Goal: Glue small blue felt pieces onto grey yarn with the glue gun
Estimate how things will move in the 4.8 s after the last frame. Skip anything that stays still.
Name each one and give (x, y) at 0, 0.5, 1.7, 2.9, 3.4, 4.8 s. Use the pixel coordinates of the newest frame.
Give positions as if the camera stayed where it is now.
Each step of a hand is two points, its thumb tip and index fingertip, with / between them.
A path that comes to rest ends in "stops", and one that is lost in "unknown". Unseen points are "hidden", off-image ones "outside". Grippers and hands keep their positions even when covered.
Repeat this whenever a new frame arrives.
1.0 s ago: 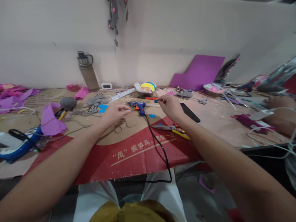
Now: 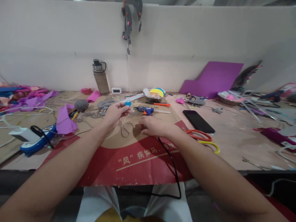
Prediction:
small blue felt piece: (128, 104) (134, 110) (134, 106) (133, 106) (133, 108) (139, 114)
left hand: (131, 106)/(129, 107) (136, 113)/(133, 113) (135, 108)/(134, 106) (135, 108)/(134, 110) (135, 108)/(132, 111) (141, 113)/(139, 117)
right hand: (144, 130)/(142, 131) (143, 114)/(141, 114) (140, 106)/(141, 104) (141, 114)/(139, 107) (140, 112)/(138, 113) (141, 112)/(141, 114)

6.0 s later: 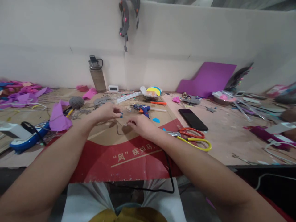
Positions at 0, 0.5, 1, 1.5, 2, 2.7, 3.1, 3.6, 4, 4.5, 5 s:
small blue felt piece: (121, 115) (125, 117) (121, 105) (119, 104) stops
blue hot glue gun: (143, 109) (143, 109) (146, 105) (141, 98) (140, 100) stops
left hand: (120, 117)/(120, 118) (123, 117)/(122, 119) (122, 106)/(120, 108) (120, 105)/(118, 106) stops
right hand: (129, 124)/(128, 127) (141, 109)/(144, 110) (145, 109)/(146, 109) (141, 110)/(139, 104) unknown

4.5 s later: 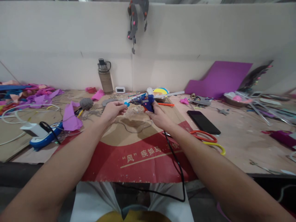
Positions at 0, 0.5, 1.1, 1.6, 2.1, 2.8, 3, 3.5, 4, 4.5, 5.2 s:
small blue felt piece: (127, 104) (127, 104) (128, 104) (129, 106) (132, 108) (137, 110) stops
blue hot glue gun: (147, 102) (147, 102) (151, 101) (152, 108) stops
left hand: (129, 106)/(126, 107) (129, 106)/(126, 107) (129, 106)/(126, 106) (130, 107)/(127, 107) (134, 109)/(131, 108) (140, 110)/(137, 110) stops
right hand: (146, 110)/(145, 101) (146, 111)/(144, 101) (149, 109)/(148, 104) (145, 116)/(145, 115) (143, 111)/(143, 113) (143, 109)/(144, 111) (143, 109)/(144, 111) (143, 109)/(143, 111) (142, 111)/(142, 111) (142, 110)/(144, 114) (141, 110)/(142, 113)

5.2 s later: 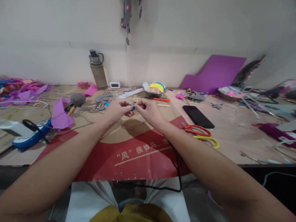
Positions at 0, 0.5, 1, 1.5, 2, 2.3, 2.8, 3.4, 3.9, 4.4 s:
left hand: (134, 108)/(133, 108) (133, 109)/(132, 110) (135, 110)/(134, 111) (134, 111)/(133, 112) (131, 113)/(131, 113) (131, 114)/(132, 115) (132, 115)/(134, 115) (133, 113)/(135, 114) stops
right hand: (135, 106)/(137, 109) (135, 109)/(136, 110) (136, 110)/(137, 111) stops

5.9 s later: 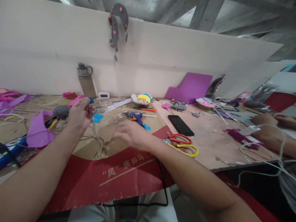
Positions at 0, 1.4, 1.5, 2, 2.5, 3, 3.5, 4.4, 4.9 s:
small blue felt piece: (91, 101) (106, 109) stops
grey yarn strand: (97, 141) (96, 147) stops
blue hot glue gun: (136, 116) (131, 107) (131, 107) (129, 108) stops
left hand: (90, 100)/(89, 100) (107, 108)/(106, 110) stops
right hand: (115, 134)/(114, 138) (127, 118)/(128, 111) (127, 118)/(128, 111) unknown

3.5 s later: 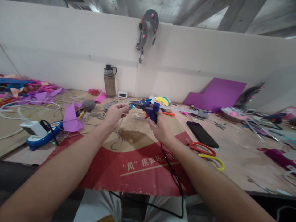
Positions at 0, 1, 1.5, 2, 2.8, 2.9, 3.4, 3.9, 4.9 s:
small blue felt piece: (131, 107) (130, 105) (130, 105) (130, 106) (139, 113) (139, 113) (141, 116) stops
grey yarn strand: (117, 139) (117, 139) (118, 138) (118, 139) (121, 137) (120, 138) (124, 137) stops
blue hot glue gun: (151, 109) (152, 108) (152, 108) (154, 107) (161, 118) (161, 118) hidden hidden hidden
left hand: (132, 106)/(130, 107) (131, 105)/(129, 106) (131, 104)/(129, 106) (131, 105)/(129, 107) (138, 113)/(137, 113) (141, 114)/(138, 111) (144, 115)/(142, 115) (143, 117)/(141, 115) (143, 114)/(139, 115)
right hand: (148, 118)/(148, 109) (148, 118)/(148, 108) (149, 117)/(148, 108) (150, 115)/(152, 110) (139, 116)/(142, 114) (142, 114)/(144, 114) (144, 114)/(146, 116) stops

